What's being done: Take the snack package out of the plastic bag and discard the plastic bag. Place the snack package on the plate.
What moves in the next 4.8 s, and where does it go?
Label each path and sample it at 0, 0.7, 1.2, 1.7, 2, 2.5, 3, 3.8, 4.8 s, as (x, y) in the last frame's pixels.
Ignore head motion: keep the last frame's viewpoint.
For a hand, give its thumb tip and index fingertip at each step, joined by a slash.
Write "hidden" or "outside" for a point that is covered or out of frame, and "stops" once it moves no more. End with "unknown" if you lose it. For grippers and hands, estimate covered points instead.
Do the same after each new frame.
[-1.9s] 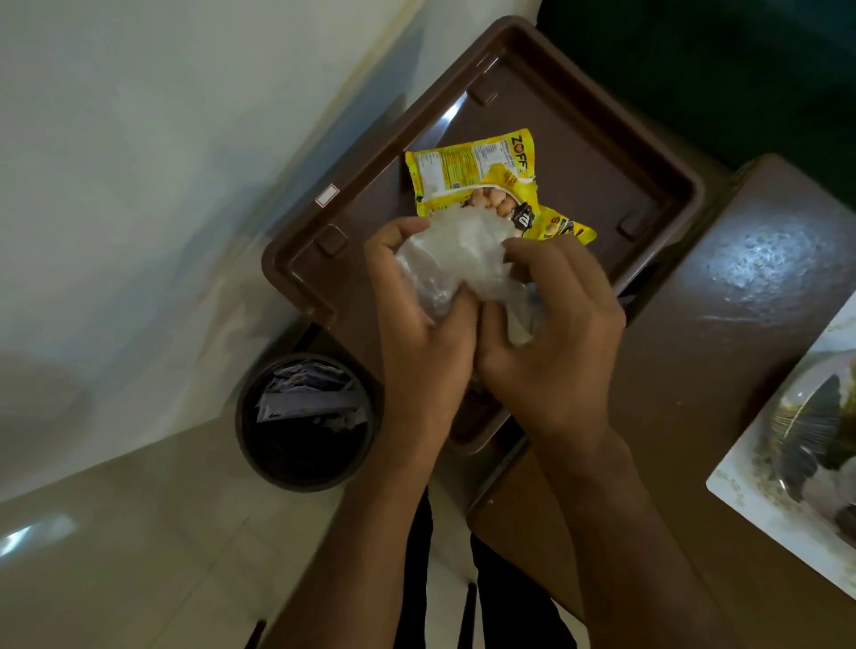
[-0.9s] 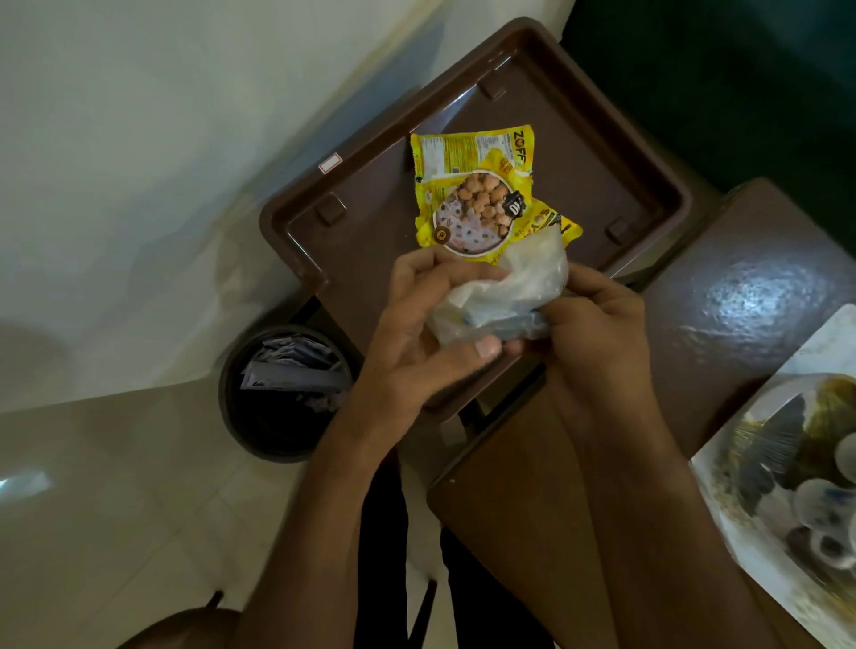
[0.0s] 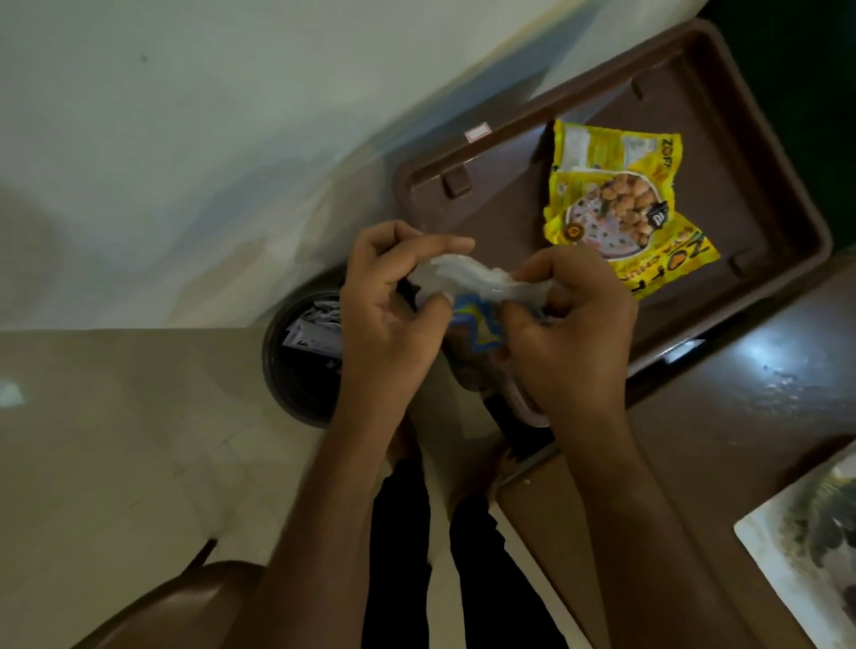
clear plastic bag with blue zip strip: (473, 302) (336, 332) (347, 360) (343, 352) (368, 356) stops
yellow Zoff soya chunks packet: (629, 227) (629, 227) (629, 227) (629, 227) (629, 227) (629, 227) (621, 238) (613, 252) (533, 276)
yellow Zoff soya chunks packet: (615, 154) (615, 154) (615, 154) (615, 154) (615, 154) (615, 154) (615, 154) (615, 154) (599, 181)
left hand: (437, 300)/(461, 252) (317, 328)/(323, 308) (328, 381)/(327, 363) (348, 372)/(337, 352) (337, 311)/(323, 274) (491, 257)/(501, 202) (608, 183)/(601, 144) (576, 166)/(580, 176) (493, 242)/(494, 256)
right hand: (515, 306)/(517, 293) (347, 334)/(339, 313) (364, 388)/(360, 386) (368, 385)/(362, 356) (361, 316)/(352, 270) (574, 274)/(578, 223) (717, 236)/(748, 231) (738, 219)/(761, 208) (658, 219)/(653, 215)

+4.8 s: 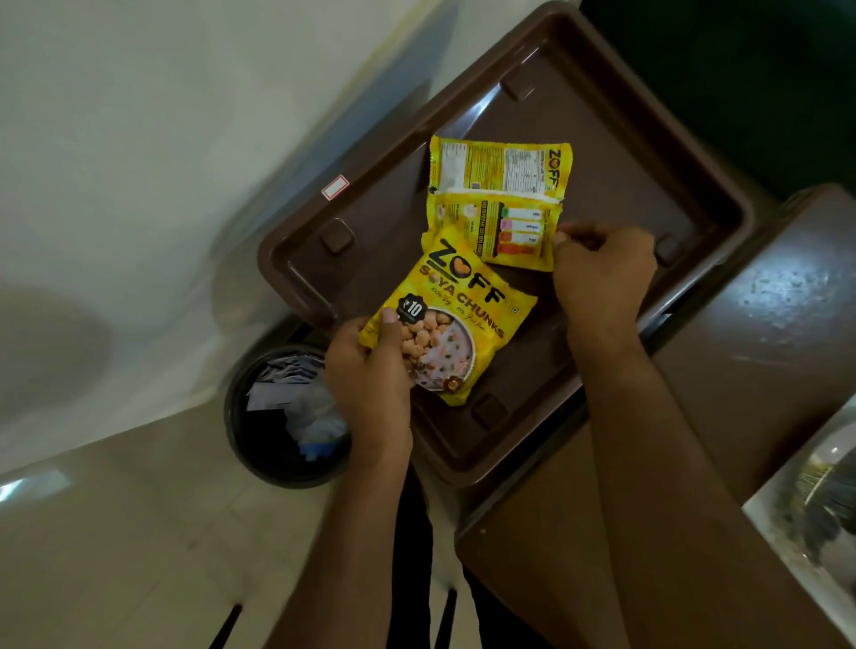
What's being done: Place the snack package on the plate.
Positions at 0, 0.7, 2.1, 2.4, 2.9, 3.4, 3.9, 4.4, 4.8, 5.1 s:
yellow Zoff soya chunks packet: (448, 318) (431, 297) (405, 304) (405, 304) (433, 310) (423, 306) (445, 310) (499, 302) (643, 370) (822, 477)
yellow Zoff soya chunks packet: (498, 201) (565, 206) (556, 268) (558, 271) (572, 267) (570, 288) (602, 324) (636, 344) (770, 420) outside
left hand: (385, 303)/(394, 314) (467, 326)/(374, 277) (516, 230)/(511, 237) (447, 223)/(433, 218) (440, 280)/(412, 269) (420, 290)/(417, 269) (436, 274)/(438, 270) (495, 265)/(497, 258) (641, 329)/(634, 317) (824, 430)/(802, 412)
right hand: (561, 233)/(558, 228) (627, 223)/(646, 205) (579, 229)/(575, 239) (564, 252)/(576, 243) (573, 246)/(582, 234) (582, 266)/(579, 254) (638, 303)/(628, 299) (686, 324)/(668, 318) (838, 406)/(814, 396) outside

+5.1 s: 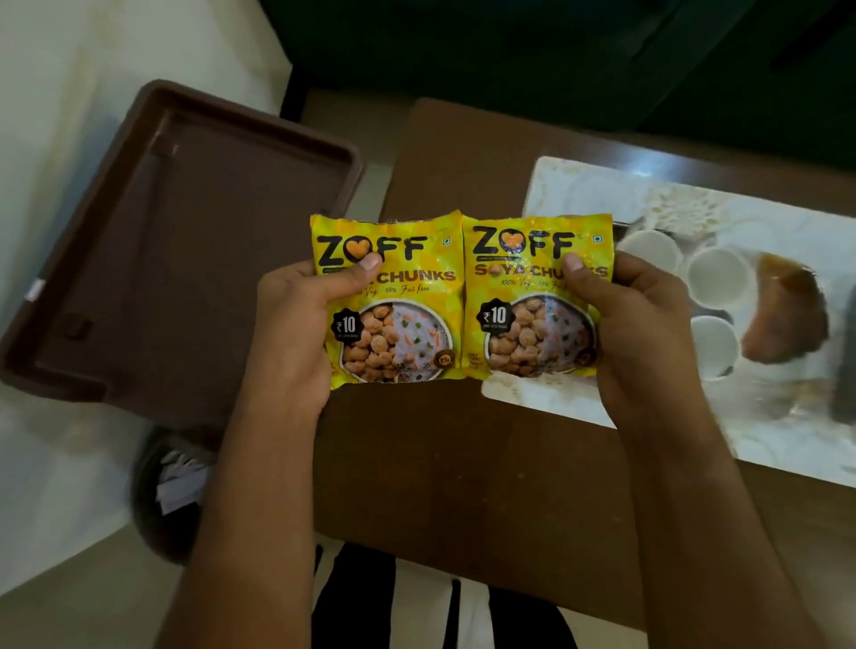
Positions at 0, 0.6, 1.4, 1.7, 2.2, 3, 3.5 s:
yellow Zoff soya chunks packet: (392, 300) (570, 289) (551, 282) (562, 280) (556, 286) (576, 288) (568, 286)
yellow Zoff soya chunks packet: (538, 296) (785, 319) (855, 335) (824, 332) (783, 323) (798, 323) (810, 327)
left hand: (379, 268)/(380, 263) (564, 255)/(553, 247) (556, 257)/(541, 247) (569, 252)/(553, 245) (578, 252)/(537, 234) (605, 293)/(553, 233) (644, 351)/(629, 290)
right hand: (569, 260)/(557, 256) (830, 290)/(811, 280) outside outside (804, 314)/outside (782, 327)/(832, 313) (692, 354)/(744, 320)

